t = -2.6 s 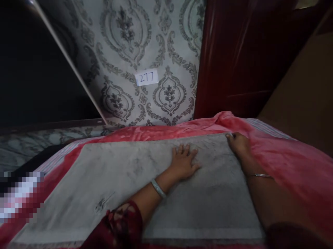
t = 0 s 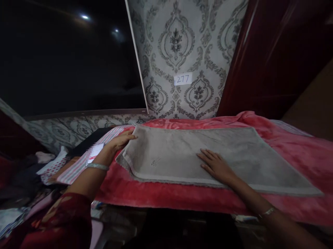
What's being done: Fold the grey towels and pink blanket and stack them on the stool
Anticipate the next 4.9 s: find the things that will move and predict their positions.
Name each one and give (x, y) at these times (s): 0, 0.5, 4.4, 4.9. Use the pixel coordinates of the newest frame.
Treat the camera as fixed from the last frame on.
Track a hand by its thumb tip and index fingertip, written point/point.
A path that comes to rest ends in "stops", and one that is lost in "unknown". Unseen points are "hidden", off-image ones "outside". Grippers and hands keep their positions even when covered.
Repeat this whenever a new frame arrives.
grey towel: (200, 156) (214, 155) (194, 158) (192, 159)
left hand: (138, 138)/(143, 132) (197, 149)/(196, 142) (170, 142)/(168, 133) (187, 153)/(189, 155)
right hand: (201, 164)/(196, 155) (202, 149)/(199, 146) (257, 160)/(256, 153) (257, 162)/(257, 161)

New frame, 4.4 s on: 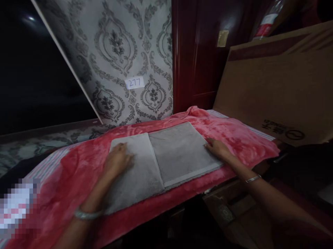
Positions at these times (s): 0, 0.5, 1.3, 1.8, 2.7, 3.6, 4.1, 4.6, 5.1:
grey towel: (162, 160) (160, 162) (163, 161) (163, 163) (145, 165) (141, 165) (138, 168) stops
left hand: (133, 153)/(130, 144) (153, 158)/(156, 160) (152, 154)/(158, 154) (156, 144)/(151, 137) (135, 136)/(141, 139) (123, 150)/(122, 147) (119, 152)/(120, 149) unknown
right hand: (205, 145)/(204, 140) (206, 147)/(206, 145) (206, 147)/(205, 145) (206, 147)/(206, 146) (142, 158)/(133, 148) (123, 202)/(114, 199) (120, 201)/(115, 193) (130, 194)/(126, 176) (133, 159)/(129, 151)

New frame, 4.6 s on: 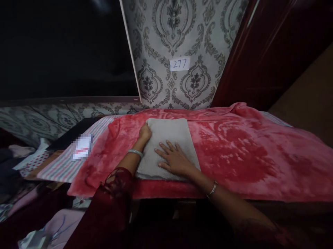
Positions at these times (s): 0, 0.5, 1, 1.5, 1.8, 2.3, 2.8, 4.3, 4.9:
right hand: (157, 167)/(154, 152) (163, 139)/(160, 130) (152, 140)/(146, 133) (149, 129)/(146, 122) (154, 128)/(151, 120) (172, 141)/(165, 133) (170, 126)/(167, 121) (150, 147)/(142, 142) (148, 128)/(145, 123)

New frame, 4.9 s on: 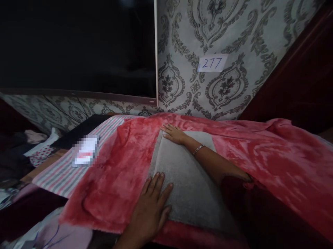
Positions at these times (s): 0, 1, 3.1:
left hand: (164, 203)/(173, 186) (175, 162)/(180, 151) unknown
right hand: (162, 136)/(159, 128) (165, 227)/(153, 198) (209, 220)/(198, 187)

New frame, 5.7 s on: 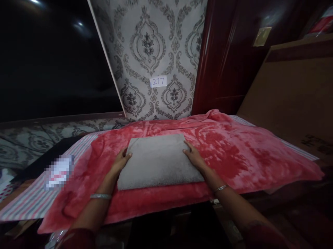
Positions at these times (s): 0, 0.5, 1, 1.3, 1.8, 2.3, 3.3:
left hand: (135, 152)/(131, 147) (133, 146)/(126, 142) unknown
right hand: (184, 150)/(183, 140) (183, 144)/(184, 137) (184, 144)/(184, 136) (181, 144)/(178, 134) (175, 151)/(172, 143) stops

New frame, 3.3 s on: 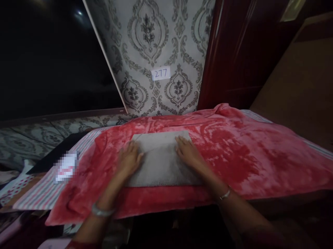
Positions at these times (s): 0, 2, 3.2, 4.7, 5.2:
grey towel: (161, 158) (160, 158) (159, 164) (145, 167) (146, 166)
left hand: (141, 153)/(139, 143) (133, 151)/(130, 144) (131, 151)/(129, 151) (125, 154)/(126, 151) (125, 155)/(126, 153)
right hand: (177, 150)/(174, 140) (186, 138)/(188, 132) (181, 147)/(181, 145) (166, 156)/(165, 154) (166, 156)/(165, 155)

